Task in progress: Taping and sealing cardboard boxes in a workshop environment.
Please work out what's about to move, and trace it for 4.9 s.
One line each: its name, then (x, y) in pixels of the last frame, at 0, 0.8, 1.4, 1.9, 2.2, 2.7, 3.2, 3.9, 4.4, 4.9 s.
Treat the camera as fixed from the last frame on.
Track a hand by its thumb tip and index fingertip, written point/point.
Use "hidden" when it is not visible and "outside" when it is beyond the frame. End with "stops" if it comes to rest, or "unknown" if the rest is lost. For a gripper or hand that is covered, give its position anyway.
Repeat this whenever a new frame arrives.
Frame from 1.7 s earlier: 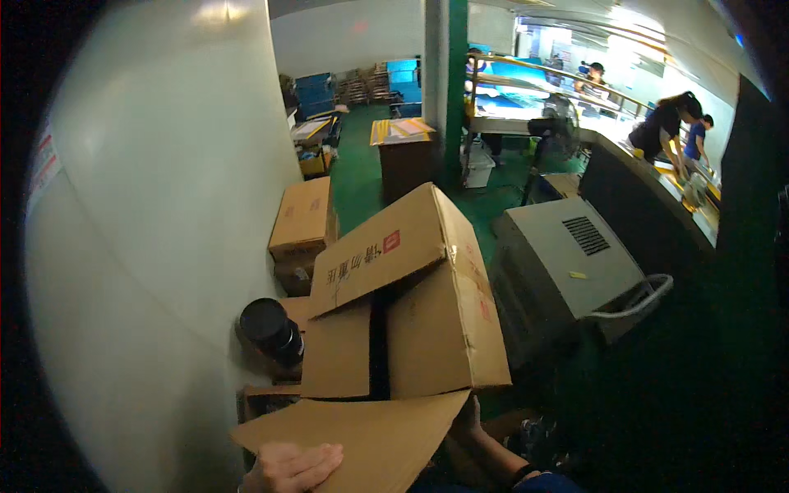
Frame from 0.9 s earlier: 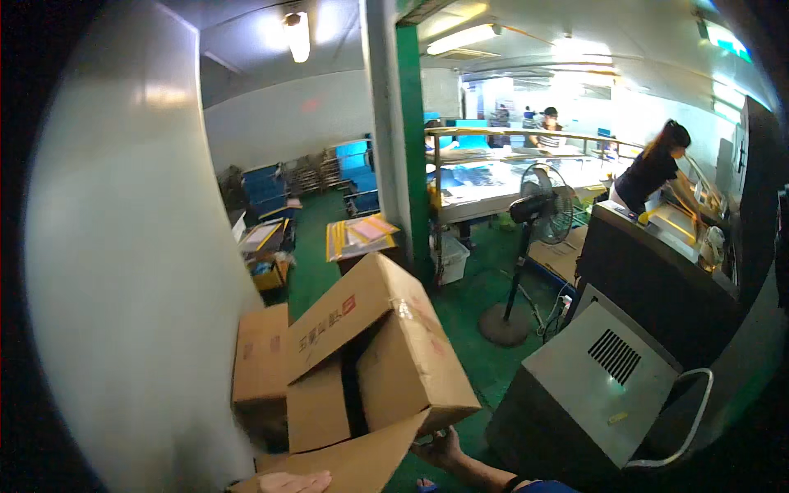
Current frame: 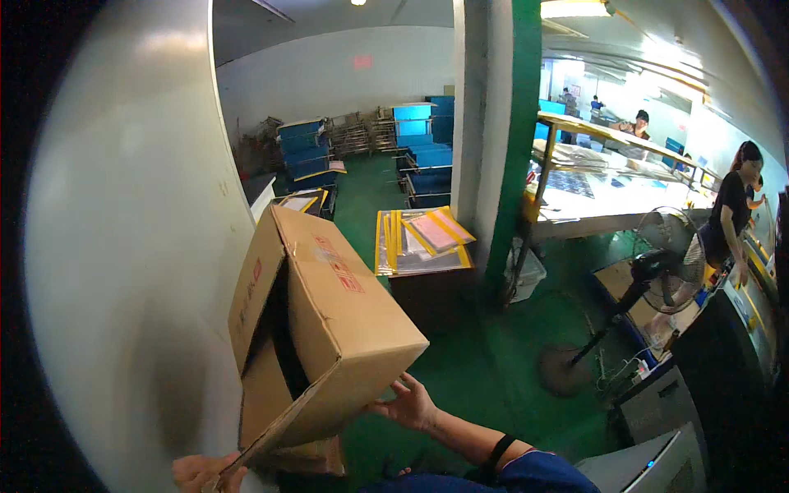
large cardboard box with printed characters: (314, 327) (323, 217) (337, 199) (352, 193) (357, 186) (344, 165) (349, 164) (357, 161) (357, 148) (349, 142)
left hand: (241, 468)/(223, 484) (270, 242)/(263, 232) (295, 200)/(301, 189) (321, 179)/(328, 171) (322, 174)/(330, 166) (315, 162)/(321, 154) (330, 153)/(333, 149) (344, 144)/(347, 139) (339, 137)/(341, 132) (342, 132)/(343, 127)
right hand: (399, 374)/(379, 375) (369, 261)/(360, 267) (391, 241)/(380, 247) (398, 233)/(387, 238) (393, 229)/(382, 234) (372, 191)/(370, 200) (388, 192)/(382, 195) (397, 183)/(393, 188) (394, 166)/(392, 173) (380, 156)/(375, 162)

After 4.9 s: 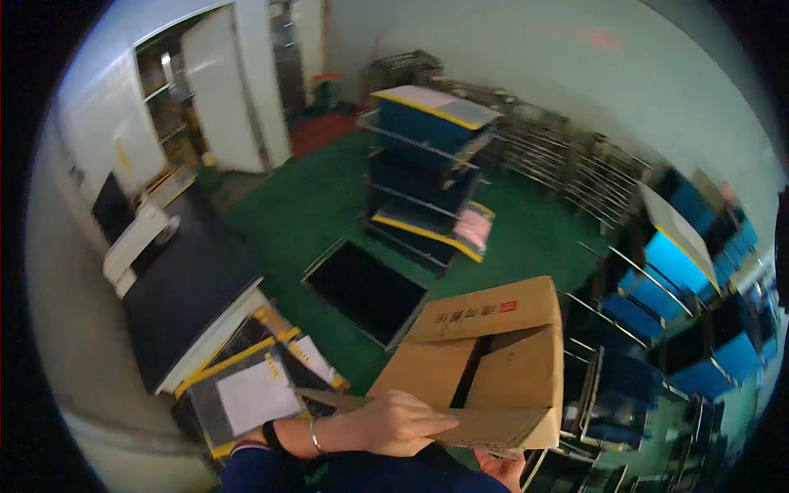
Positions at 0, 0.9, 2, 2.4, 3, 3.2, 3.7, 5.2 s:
large cardboard box with printed characters: (478, 367) (301, 168) (218, 130) (225, 126) (260, 134) (252, 123) (241, 120) (228, 155)
left hand: (428, 437)/(454, 420) (250, 183)/(240, 179) (157, 119)/(145, 125) (218, 127)/(209, 135) (221, 253)/(203, 248) (254, 299)/(231, 306) (258, 305)/(245, 311) (254, 282)/(251, 300)
right hand: (522, 443)/(503, 432) (489, 269)/(475, 273) (371, 193)/(370, 193) (259, 108)/(259, 73) (283, 74)/(287, 71) (276, 62)/(281, 60) (254, 76)/(264, 71) (227, 142)/(229, 140)

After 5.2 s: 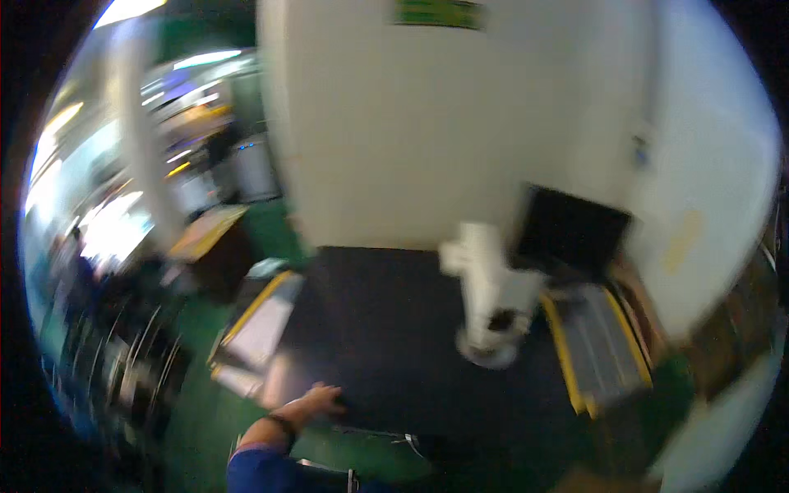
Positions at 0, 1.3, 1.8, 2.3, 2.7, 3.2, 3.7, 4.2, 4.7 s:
large cardboard box with printed characters: (598, 482) (663, 448) (689, 422) (690, 430) (693, 433) (721, 384) (747, 338) (744, 336) (719, 340)
left hand: (340, 412)/(337, 396) (578, 443)/(578, 433) (635, 446)/(625, 441) (640, 447)/(634, 438) (655, 441)/(649, 434) (677, 405)/(674, 400) (686, 400)/(683, 403) (678, 383)/(675, 397) (688, 375)/(689, 384)
right hand: (622, 484)/(629, 486) (667, 467)/(668, 471) (687, 451)/(687, 452) (693, 451)/(690, 452) (698, 456)/(693, 460) (728, 412)/(725, 414) unknown

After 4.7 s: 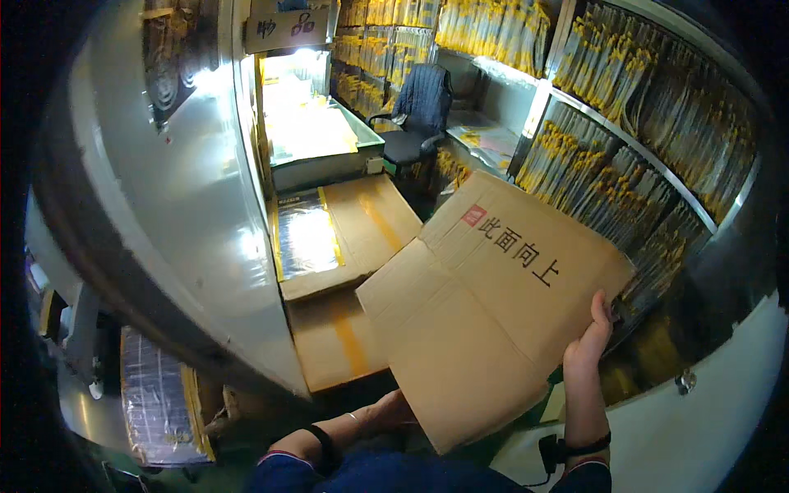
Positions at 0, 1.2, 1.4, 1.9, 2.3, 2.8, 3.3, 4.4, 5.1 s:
large cardboard box with printed characters: (487, 308) (390, 256) (393, 255) (377, 243) (376, 241) (374, 241) (375, 232) stops
left hand: (417, 380)/(438, 395) (376, 306)/(366, 312) (382, 300)/(364, 306) (376, 297)/(371, 300) (388, 302)/(391, 301) (403, 314)/(403, 313) (445, 268)/(431, 283) (413, 250)/(404, 261) (412, 164)/(401, 166)
right hand: (603, 291)/(597, 280) (464, 274)/(455, 279) (467, 264)/(457, 273) (451, 248)/(446, 255) (473, 259)/(471, 262) (450, 239)/(448, 240) (446, 228)/(442, 229) (420, 179)/(417, 180) (379, 130)/(375, 132)

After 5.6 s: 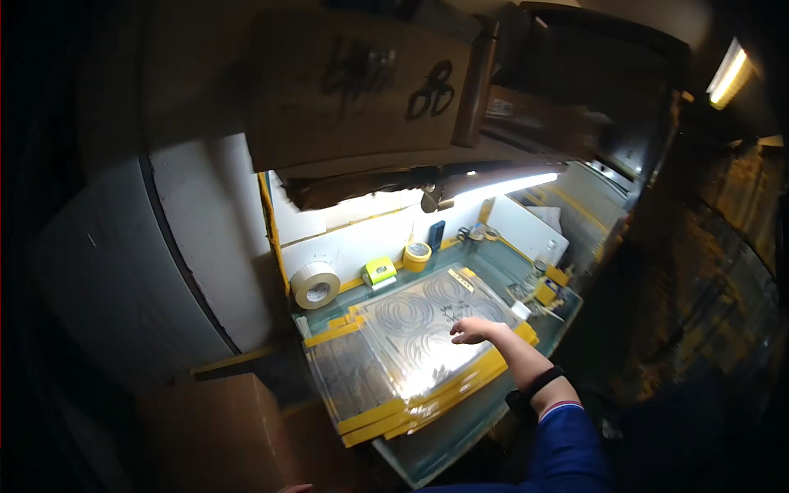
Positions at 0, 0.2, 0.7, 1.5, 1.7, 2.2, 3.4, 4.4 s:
wide yellow tape roll: (417, 259) (417, 259) (417, 259) (415, 269) (416, 282) (473, 418) (480, 415) outside
narrow yellow tape roll: (418, 250) (418, 250) (418, 254) (451, 263) stops
slim utility knife: (552, 314) (552, 314) (552, 314) (552, 314) (552, 314) (552, 314) (539, 326) (408, 393)
left hand: outside/(307, 486) (355, 491)/(343, 475) outside/(387, 486) (423, 470)/(402, 463) (426, 464)/(404, 455) (453, 439)/(435, 416) (473, 437)/(451, 417) outside
right hand: (452, 344)/(451, 334) (433, 307)/(434, 298) (417, 281)/(413, 276) (411, 278)/(408, 276) (409, 286)/(406, 280) (479, 410)/(472, 407) (539, 337)/(539, 334) (367, 475)/(358, 460)

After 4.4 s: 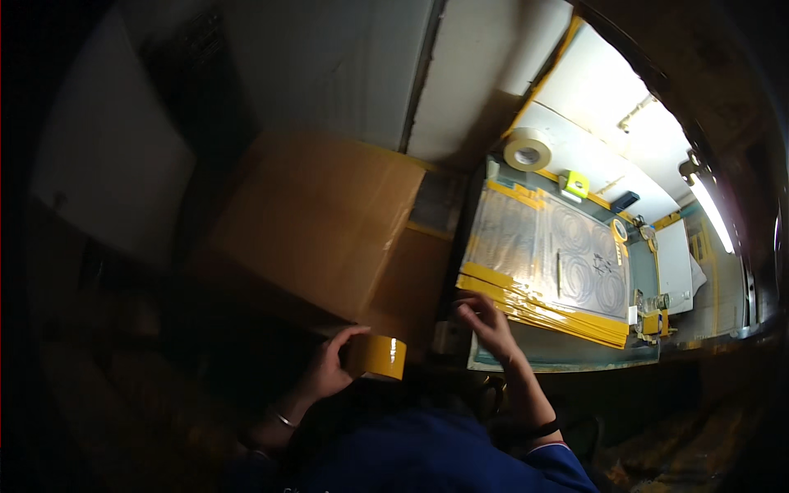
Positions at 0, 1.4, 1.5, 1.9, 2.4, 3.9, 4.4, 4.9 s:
large cardboard box with printed characters: (314, 228) (334, 218) (330, 222) (315, 211) stops
wide yellow tape roll: (376, 357) hidden hidden hidden (226, 204) (222, 197) (218, 196) (208, 203)
left hand: (373, 367)/(370, 330) (257, 219)/(260, 221) (257, 226)/(261, 226) (260, 209)/(260, 185) (214, 216)/(205, 174) (214, 231)/(221, 199) (206, 238)/(208, 224) (196, 226)/(203, 206)
right hand: (459, 311)/(461, 295) (424, 281)/(424, 292) (425, 278)/(425, 290) (413, 232)/(427, 229) (237, 233)/(242, 214) (242, 204)/(240, 196) (234, 213)/(237, 192) (211, 239)/(220, 207)

